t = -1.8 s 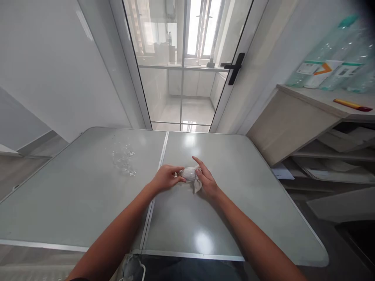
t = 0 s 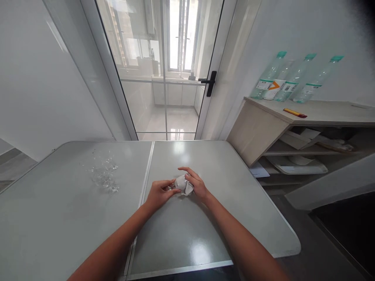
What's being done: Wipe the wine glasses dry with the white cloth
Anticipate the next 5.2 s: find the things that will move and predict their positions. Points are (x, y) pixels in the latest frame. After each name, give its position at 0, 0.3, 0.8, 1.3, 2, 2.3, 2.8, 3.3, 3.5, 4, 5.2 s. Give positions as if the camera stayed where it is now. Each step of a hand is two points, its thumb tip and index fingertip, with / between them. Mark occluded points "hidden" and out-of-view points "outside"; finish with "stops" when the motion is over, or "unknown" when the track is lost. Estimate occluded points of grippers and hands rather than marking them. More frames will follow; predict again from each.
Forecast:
white cloth: (184, 184) (186, 186) (184, 182) (182, 184) (184, 183) (183, 183) (192, 172) (183, 179) (185, 174) (183, 182) (185, 190)
clear wine glass: (178, 184) (179, 187) (178, 180) (177, 182) (178, 184) (178, 182) (181, 172) (183, 185) (182, 181) (183, 186) (181, 189)
left hand: (180, 190)/(177, 182) (179, 186)/(179, 192) (177, 187)/(176, 177) (176, 188)/(176, 182) (179, 188)/(175, 195) (177, 188)/(174, 189) (176, 183)/(176, 184) (177, 190)/(179, 187) (179, 186)/(177, 188) (179, 191)/(179, 189) (173, 190)/(174, 195)
right hand: (185, 174)/(179, 170) (187, 177)/(181, 175) (187, 171)/(184, 164) (185, 175)/(180, 168) (188, 175)/(181, 169) (187, 173)/(182, 166) (201, 166)/(200, 158) (191, 171)/(186, 175) (196, 169)/(189, 170) (190, 173)/(183, 175) (179, 181)/(180, 185)

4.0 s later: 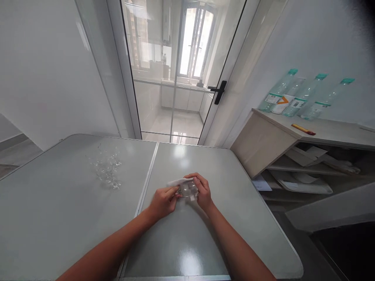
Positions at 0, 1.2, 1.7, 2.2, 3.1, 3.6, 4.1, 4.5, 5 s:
white cloth: (185, 186) (186, 194) (193, 198) (188, 191) (180, 181) (179, 181) (183, 180) (180, 196) (179, 183)
clear wine glass: (185, 190) (183, 193) (186, 187) (182, 184) (172, 179) stops
left hand: (180, 194)/(180, 192) (174, 193)/(174, 198) (184, 195)/(182, 184) (185, 192)/(182, 180) (178, 182)/(172, 171) stops
right hand: (194, 177)/(186, 179) (182, 184)/(181, 189) (192, 176)/(187, 184) unknown

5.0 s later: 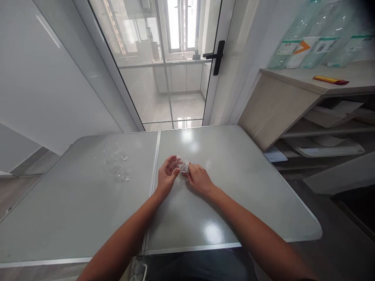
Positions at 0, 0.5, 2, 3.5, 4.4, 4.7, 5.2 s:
white cloth: (185, 168) (185, 169) (196, 168) (187, 167) (184, 175) (205, 159) (201, 160)
clear wine glass: (179, 165) (179, 166) (183, 175) (177, 164) (183, 156) (212, 146) (221, 148)
left hand: (179, 168)/(176, 157) (176, 170)/(175, 156) (185, 181)/(182, 169) (179, 168)/(171, 156) (175, 164)/(161, 152) (156, 167)/(152, 166) (129, 176)/(117, 177)
right hand: (184, 172)/(186, 174) (184, 172)/(186, 176) (191, 164)/(192, 162) (194, 169)/(189, 168) (193, 179)/(182, 167) (211, 164)/(206, 159) (207, 162)/(205, 163)

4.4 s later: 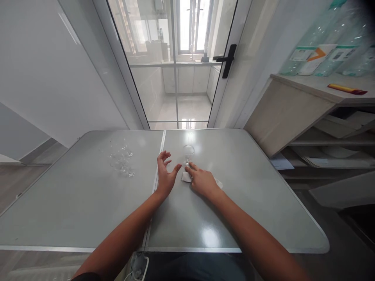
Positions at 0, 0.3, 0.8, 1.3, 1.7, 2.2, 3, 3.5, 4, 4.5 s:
white cloth: (187, 176) (210, 162) (207, 163) (191, 175) (199, 175) (197, 165) (191, 177) (195, 179) (193, 175) (193, 176)
clear wine glass: (188, 157) (218, 149) (227, 151) stops
clear wine glass: (125, 168) (125, 168) (121, 171) (150, 163) (176, 162) (182, 166) (186, 179) stops
left hand: (180, 164)/(167, 152) (161, 166)/(157, 164) (134, 173)/(122, 172) (155, 163)/(152, 160) (178, 168)/(174, 162) (179, 172)/(176, 164) (186, 181)/(182, 188) (188, 180)/(184, 181) (188, 180)/(183, 185) (188, 178)/(183, 188)
right hand: (196, 181)/(187, 168) (215, 167)/(211, 161) (213, 164)/(210, 166) (203, 164)/(198, 163) (205, 160)/(204, 159) (202, 159)/(208, 164) (197, 174)/(189, 163) (195, 164)/(192, 159) (195, 165)/(191, 165) (196, 164)/(192, 166)

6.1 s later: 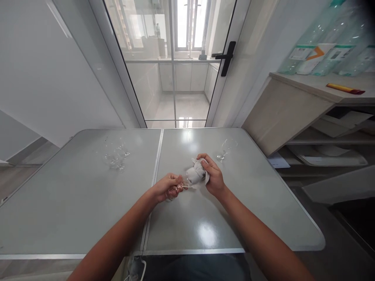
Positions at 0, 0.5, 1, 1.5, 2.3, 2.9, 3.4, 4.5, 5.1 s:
white cloth: (197, 173) (184, 165) (189, 171) (189, 170) (182, 169) (183, 181) (181, 191) (197, 165) (192, 172)
clear wine glass: (187, 180) (185, 173) (184, 167) (186, 176) (179, 168) (174, 171) (175, 172) (174, 171) (176, 176)
left hand: (185, 176)/(183, 189) (180, 179)/(179, 182) (181, 174)/(180, 176) (187, 186)/(185, 189) (184, 175)/(182, 181) (177, 170)/(177, 161) (172, 174)/(179, 163) (180, 183)/(171, 163) (183, 186)/(175, 169)
right hand: (202, 160)/(199, 159) (185, 178)/(180, 174) (196, 164)/(187, 166) (187, 174)/(187, 176) (182, 174)/(178, 168) (184, 170)/(178, 174) (180, 184)/(175, 178) (198, 161)/(197, 157) (188, 168)/(188, 167)

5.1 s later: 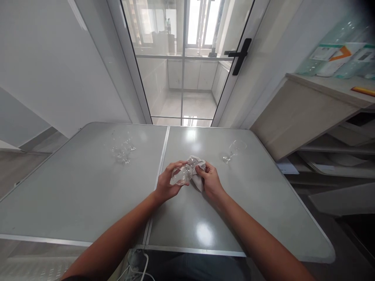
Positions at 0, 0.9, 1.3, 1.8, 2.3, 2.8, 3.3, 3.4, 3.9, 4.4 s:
white cloth: (197, 171) (202, 173) (188, 184) (193, 173) (208, 166) (185, 178) (190, 171) (193, 176) (204, 166) (203, 164)
clear wine glass: (183, 173) (184, 171) (178, 165) (193, 157) (214, 151) stops
clear wine glass: (121, 154) (121, 154) (121, 154) (121, 154) (121, 154) (121, 154) (119, 156) (125, 157) (174, 169) (175, 167)
left hand: (188, 185)/(182, 166) (188, 181)/(181, 162) (183, 168)/(174, 153) (179, 165)/(171, 154) (174, 163)/(173, 159) (126, 155)/(103, 154) (129, 154)/(117, 152) (136, 154)/(125, 150) (181, 177)/(176, 163) (179, 174)/(174, 161)
right hand: (195, 167)/(194, 165) (198, 167)/(200, 168) (193, 189)/(179, 175) (198, 181)/(190, 166) (212, 173)/(209, 161) (189, 180)/(184, 162) (197, 172)/(193, 168) (198, 169)/(197, 170) (205, 162)/(208, 166) (208, 163)/(211, 164)

